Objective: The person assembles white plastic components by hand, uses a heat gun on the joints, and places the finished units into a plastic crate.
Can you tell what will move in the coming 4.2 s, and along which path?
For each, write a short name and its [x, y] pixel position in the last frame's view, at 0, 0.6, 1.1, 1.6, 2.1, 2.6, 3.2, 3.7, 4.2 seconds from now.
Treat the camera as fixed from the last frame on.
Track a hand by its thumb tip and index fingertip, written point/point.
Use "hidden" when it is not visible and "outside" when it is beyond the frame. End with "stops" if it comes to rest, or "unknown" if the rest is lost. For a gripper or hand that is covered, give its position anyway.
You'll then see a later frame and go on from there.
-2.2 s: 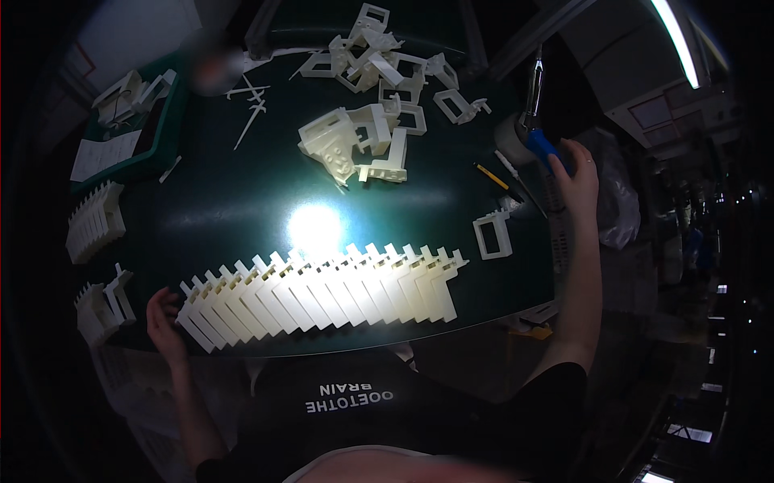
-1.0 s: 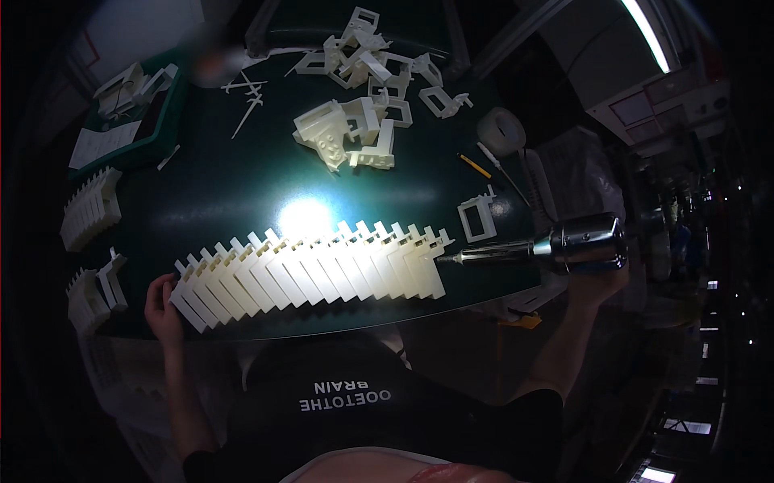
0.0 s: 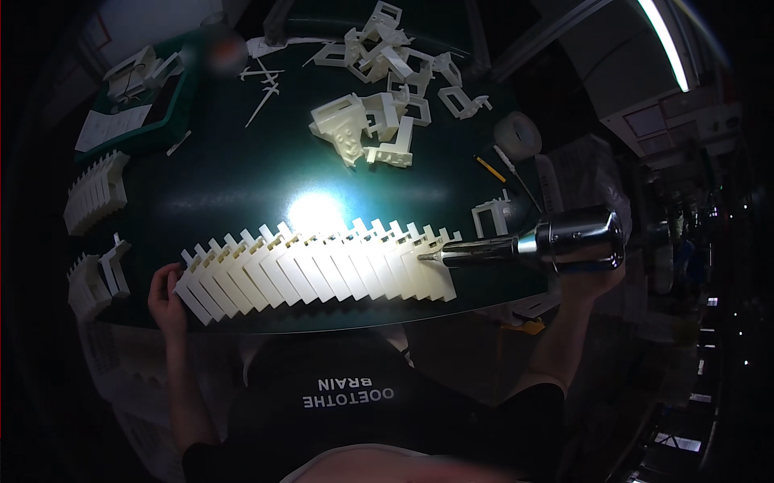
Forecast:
chrome heat gun with blue handle: [556, 242] [543, 234] [531, 228] [519, 223] [497, 213] [491, 211] [475, 200] [477, 195] [414, 188]
right hand: [580, 231]/[592, 227] [563, 220]/[579, 219] [544, 212]/[563, 207] [519, 204]/[574, 177] [503, 192]/[531, 178] [498, 194]/[523, 168] [533, 189]/[510, 150] [542, 155]/[517, 134] [453, 170]/[415, 151]

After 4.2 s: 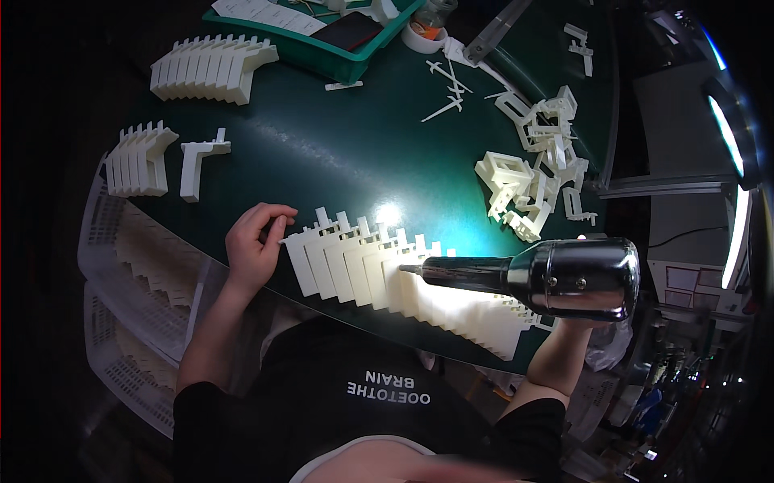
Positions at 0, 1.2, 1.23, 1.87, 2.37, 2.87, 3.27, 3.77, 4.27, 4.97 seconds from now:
chrome heat gun with blue handle: [551, 278] [529, 251] [529, 250] [507, 238] [504, 227] [673, 342] [665, 293] [608, 245] stops
left hand: [281, 218]/[289, 215] [284, 219]/[293, 214] [285, 218]/[293, 213] [286, 219]/[294, 216] [285, 219]/[290, 214] [278, 213]/[284, 209] [240, 205]/[249, 194] [452, 393]/[479, 361] [460, 392]/[474, 349] [433, 391]/[453, 337]
right hand: [583, 282]/[567, 253] [606, 238]/[587, 199] [606, 238]/[587, 199] [577, 235]/[562, 182] [601, 215]/[564, 159] [681, 352]/[691, 366] [656, 307]/[669, 314] [598, 257]/[604, 261] [530, 341]/[524, 346] [505, 344]/[498, 339]

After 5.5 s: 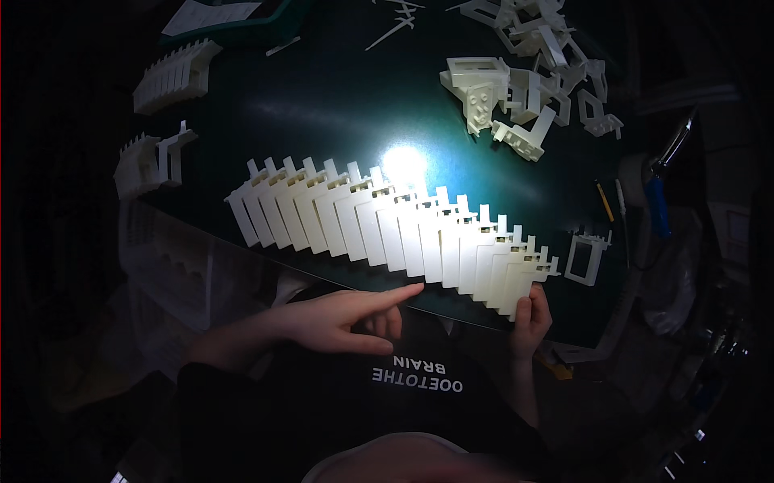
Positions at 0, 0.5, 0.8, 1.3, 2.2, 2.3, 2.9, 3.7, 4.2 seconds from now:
long row of nested white plastic parts: [453, 250] [453, 250] [453, 250] [453, 250] [480, 251] stops
left hand: [386, 351]/[416, 284] [372, 349]/[396, 278] [350, 346]/[360, 267] [346, 330]/[352, 264] [402, 268]/[410, 237] [402, 267]/[410, 236] [401, 266]/[409, 237] [417, 264]/[406, 223] [419, 264]/[406, 226]
right hand: [521, 299]/[515, 293] [526, 296]/[517, 293] [529, 296]/[520, 289] [530, 294]/[524, 287] [549, 293]/[549, 284] [549, 293]/[549, 284] [549, 297]/[550, 294] [536, 304]/[540, 292] [537, 306]/[540, 294]

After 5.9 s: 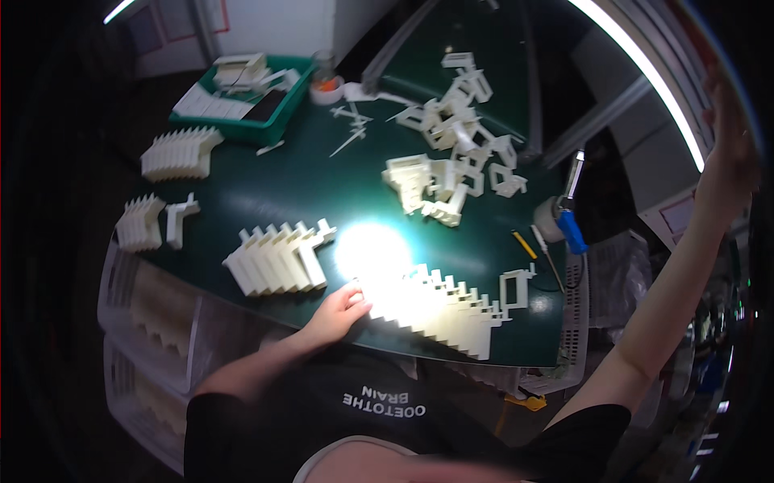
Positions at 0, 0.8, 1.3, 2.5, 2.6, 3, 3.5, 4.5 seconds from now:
long row of nested white plastic parts: [434, 309] [428, 313] [422, 308] [194, 375] [178, 405] [208, 425] [231, 422] [228, 428]
single white L-shaped plastic part: [311, 254] [326, 260] [346, 291] hidden hidden hidden hidden hidden
left hand: [369, 304]/[373, 299] [326, 300]/[325, 291] [342, 331]/[335, 300] [178, 407]/[178, 388] [186, 435]/[186, 421] [217, 452]/[219, 449] [234, 452]/[235, 449] [239, 432]/[237, 425]

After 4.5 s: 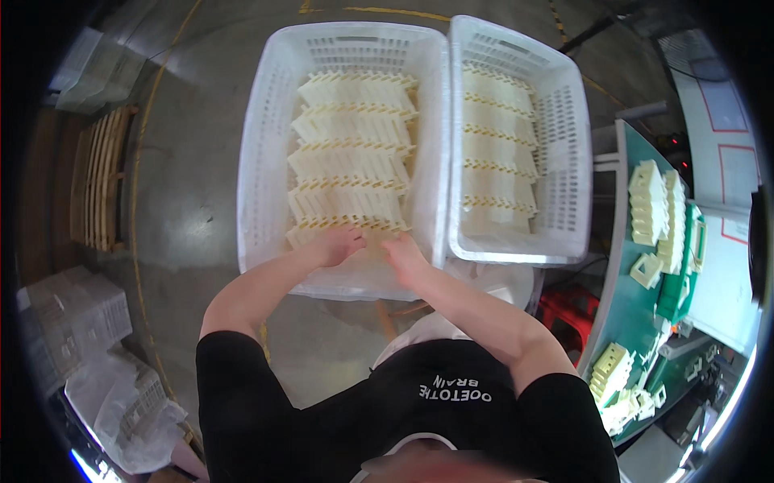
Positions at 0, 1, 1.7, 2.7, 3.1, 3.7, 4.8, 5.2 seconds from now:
short row of nested white plastic parts: [611, 373] [611, 373] [611, 373] [611, 379] [641, 308] [650, 280] stops
single white L-shaped plastic part: [646, 269] [646, 269] [615, 333] [618, 341] hidden hidden hidden hidden
left hand: [352, 255]/[357, 247] [632, 304]/[643, 296] [611, 353]/[631, 320] [611, 352]/[637, 323] [641, 217]/[660, 204] [632, 230]/[660, 226] [630, 278]/[655, 281] [658, 197]/[669, 176]
right hand: [381, 244]/[383, 234] [593, 406]/[600, 403] [589, 390]/[588, 379] [590, 392]/[589, 382] [629, 329]/[625, 318] [641, 297]/[634, 289] stops

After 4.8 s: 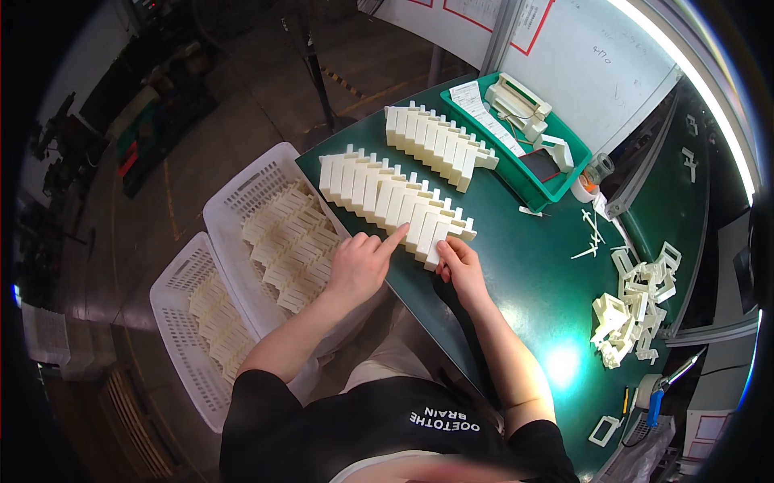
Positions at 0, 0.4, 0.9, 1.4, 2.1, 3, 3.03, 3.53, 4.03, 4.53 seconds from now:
short row of nested white plastic parts: [428, 222] [431, 221] [501, 275] [562, 388] [566, 391] [443, 356] [417, 352] [230, 323] [222, 275] [231, 267]
short row of nested white plastic parts: [354, 182] [354, 182] [423, 225] [514, 336] [522, 345] [343, 342] [323, 344] [203, 340] [202, 299] [208, 292]
left hand: [387, 256]/[408, 227] [333, 181]/[319, 158] [393, 229]/[382, 192] [493, 336]/[494, 294] [500, 344]/[501, 302] [323, 356]/[296, 326] [303, 353]/[280, 327] [206, 340]/[213, 333] [199, 309]/[202, 310] [217, 303]/[206, 311]
right hand: [440, 242]/[431, 243] [440, 239]/[434, 236] [511, 304]/[510, 295] [557, 407]/[555, 402] [561, 413]/[558, 407] [484, 372]/[484, 363] [463, 368]/[465, 358] [234, 340]/[232, 331] [232, 277]/[233, 273] [233, 262]/[247, 255]

